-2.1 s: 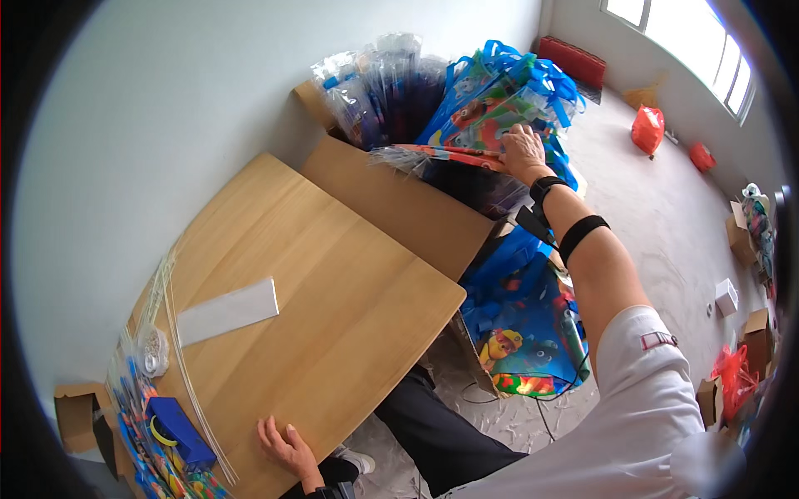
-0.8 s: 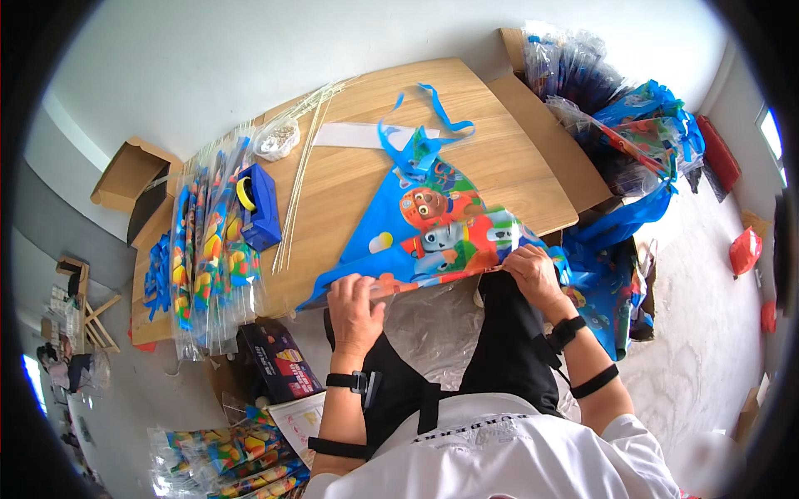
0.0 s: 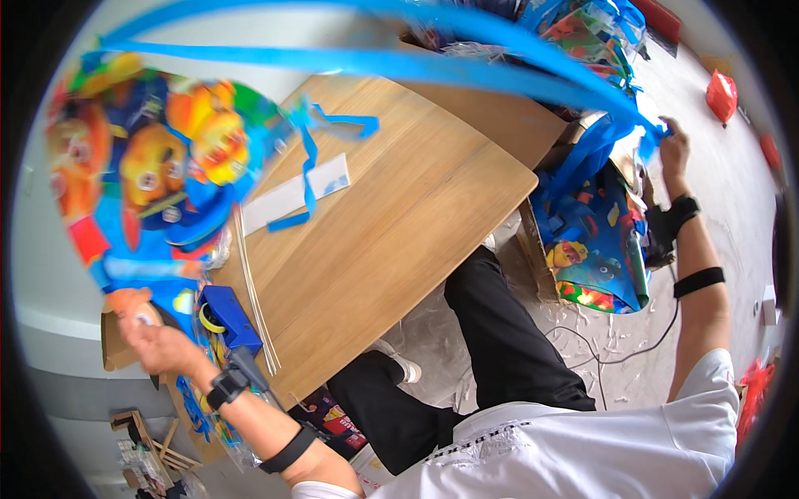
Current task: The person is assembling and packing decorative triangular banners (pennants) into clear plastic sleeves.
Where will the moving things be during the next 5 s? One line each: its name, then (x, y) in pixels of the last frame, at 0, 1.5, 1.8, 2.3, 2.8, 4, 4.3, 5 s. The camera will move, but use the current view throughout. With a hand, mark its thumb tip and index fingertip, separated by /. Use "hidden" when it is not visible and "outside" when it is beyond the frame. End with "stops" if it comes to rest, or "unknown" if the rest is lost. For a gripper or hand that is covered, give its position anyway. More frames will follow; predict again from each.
triangular cartoon banner with blue ribbons: (150, 168) (346, 246) (351, 244) (351, 245) (346, 243) (352, 246) stops
left hand: (134, 322)/(133, 305) (301, 293)/(282, 283) (292, 278)/(282, 280) (291, 275)/(285, 278) (283, 273)/(279, 279) (276, 374)/(278, 372) (299, 364)/(299, 368) (296, 362)/(295, 369)
right hand: (666, 131)/(658, 115) (437, 286)/(422, 245) (443, 287)/(427, 242) (452, 286)/(429, 245) (436, 273)/(429, 226) (458, 249)/(449, 208) unknown

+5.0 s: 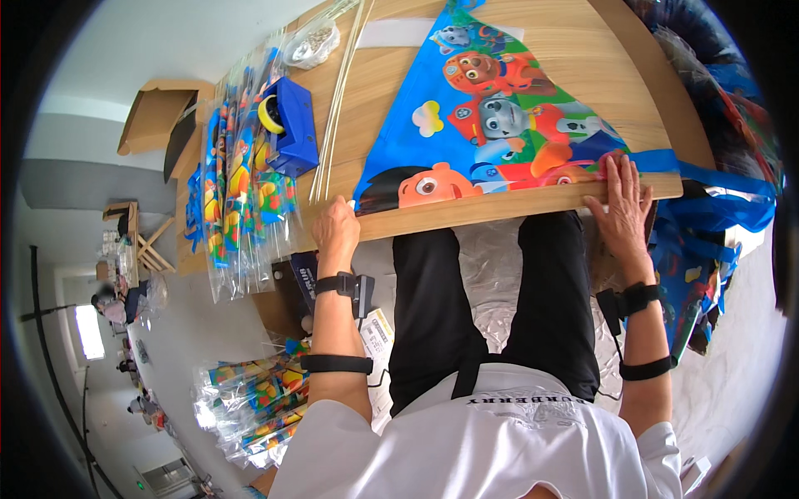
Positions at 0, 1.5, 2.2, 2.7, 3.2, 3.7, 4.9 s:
triangular cartoon banner with blue ribbons: (497, 119) (515, 117) (477, 109) (487, 107) (515, 111) (503, 112) (492, 117)
left hand: (349, 203)/(343, 210) (645, 155)/(649, 133) (232, 152)/(221, 132) (606, 132)/(591, 100) (603, 178)/(592, 167) (553, 172)/(545, 167) (409, 190)/(395, 190)
right hand: (590, 200)/(611, 158) (566, 207)/(594, 166) (568, 213)/(601, 163) (569, 211)/(597, 162) (584, 209)/(606, 166) (593, 207)/(606, 170) (582, 181)/(612, 141)

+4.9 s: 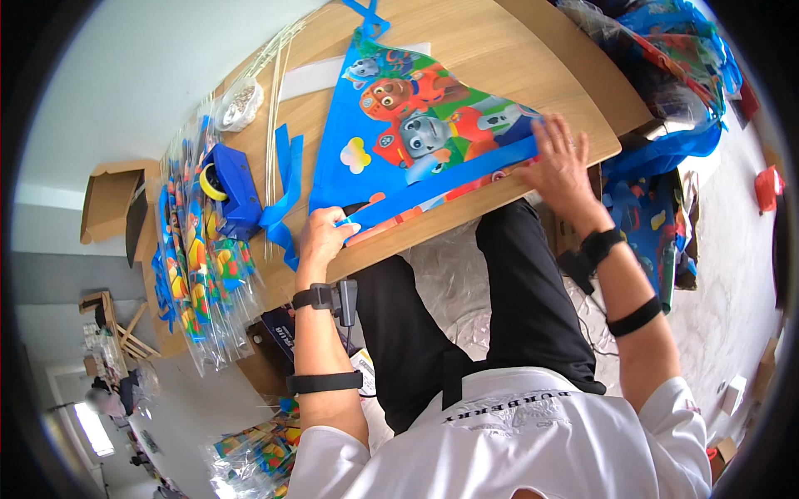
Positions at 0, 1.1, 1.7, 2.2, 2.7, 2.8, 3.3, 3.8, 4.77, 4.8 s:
left hand: (357, 226)/(344, 229) (419, 127)/(414, 126) (385, 219)/(372, 189) (374, 201)/(373, 198) (370, 214)/(363, 212) (370, 215)/(363, 211) (362, 218)/(357, 201) (379, 220)/(358, 184) (361, 228)/(352, 199) (361, 228)/(351, 198)
right hand: (519, 170)/(539, 123) (380, 271)/(369, 223) (392, 265)/(381, 219) (401, 266)/(383, 216) (401, 263)/(384, 217) (402, 261)/(387, 218) (404, 255)/(390, 216) (406, 255)/(389, 216) (401, 265)/(390, 215) (402, 265)/(390, 215)

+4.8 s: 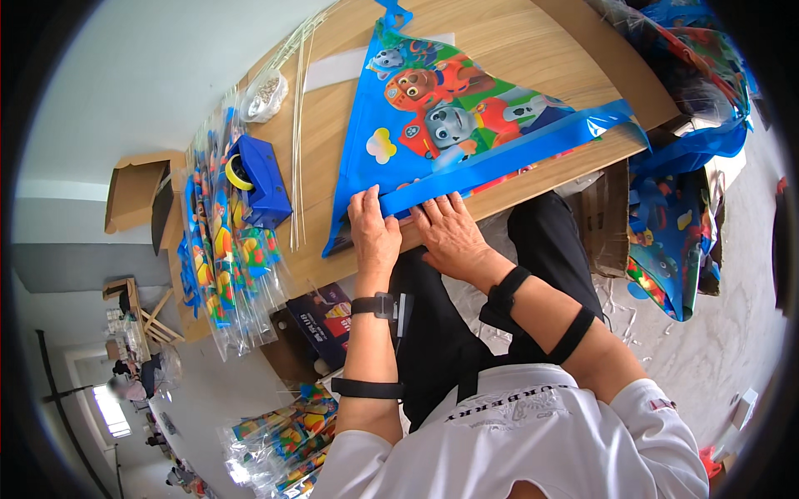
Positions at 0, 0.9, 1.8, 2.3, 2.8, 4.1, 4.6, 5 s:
triangular cartoon banner with blue ribbons: (446, 125) (445, 120) (448, 119) (446, 118) (462, 117) (449, 118) stops
left hand: (386, 215)/(376, 185) (415, 217)/(384, 184) (403, 219)/(375, 190) (403, 223)/(372, 190) (587, 126)/(556, 85) (448, 162)/(448, 145) (427, 188)/(426, 186) (426, 205)/(427, 194)
right hand: (426, 252)/(415, 202) (427, 235)/(414, 200) (509, 109)/(500, 101) (556, 117)/(559, 112) (563, 118)/(558, 106) (566, 131)/(560, 108) (563, 130)/(556, 107) (564, 135)/(554, 102)

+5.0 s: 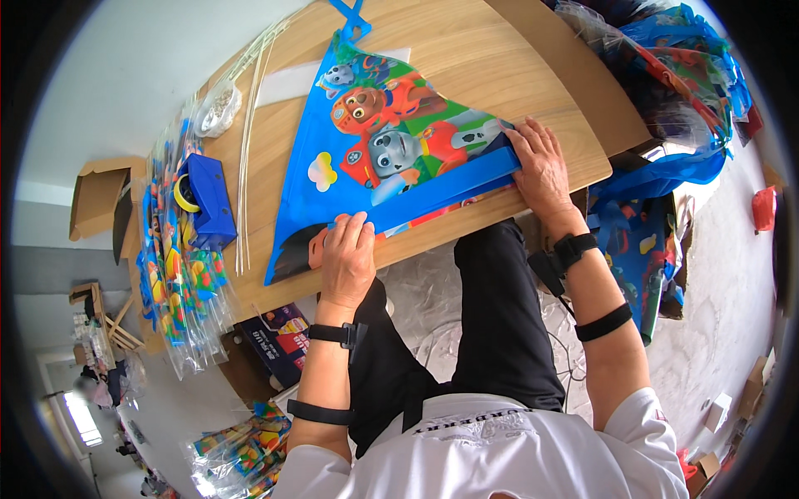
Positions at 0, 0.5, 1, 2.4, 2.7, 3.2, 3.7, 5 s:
left hand: (367, 238)/(368, 227) (376, 250)/(368, 227) (373, 250)/(360, 225) (344, 207)/(348, 202) (340, 202)/(344, 198) (342, 201)/(339, 196) (353, 195)/(338, 163) (281, 182)/(268, 177)
right hand: (520, 165)/(511, 129) (508, 179)/(514, 125) (484, 213)/(486, 160) (506, 137)/(509, 134) (497, 131)/(507, 132) (493, 132)/(503, 133) (509, 120)/(525, 113) (401, 227)/(393, 181)

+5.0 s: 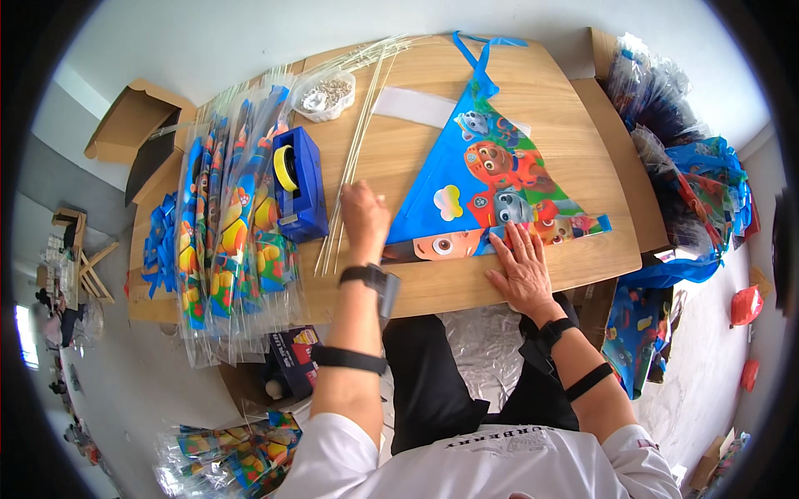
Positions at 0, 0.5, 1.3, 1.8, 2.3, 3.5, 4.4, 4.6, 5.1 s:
thin pale stick: hidden hidden hidden (503, 236) (496, 238) (492, 243) (475, 243) stops
left hand: (377, 196)/(365, 186) (341, 195)/(338, 198) (383, 211)/(390, 204) (418, 253)/(426, 243) (396, 254)/(405, 247) (403, 250)/(407, 247) (271, 207)/(260, 202) (274, 219)/(261, 218) (295, 248)/(283, 251)

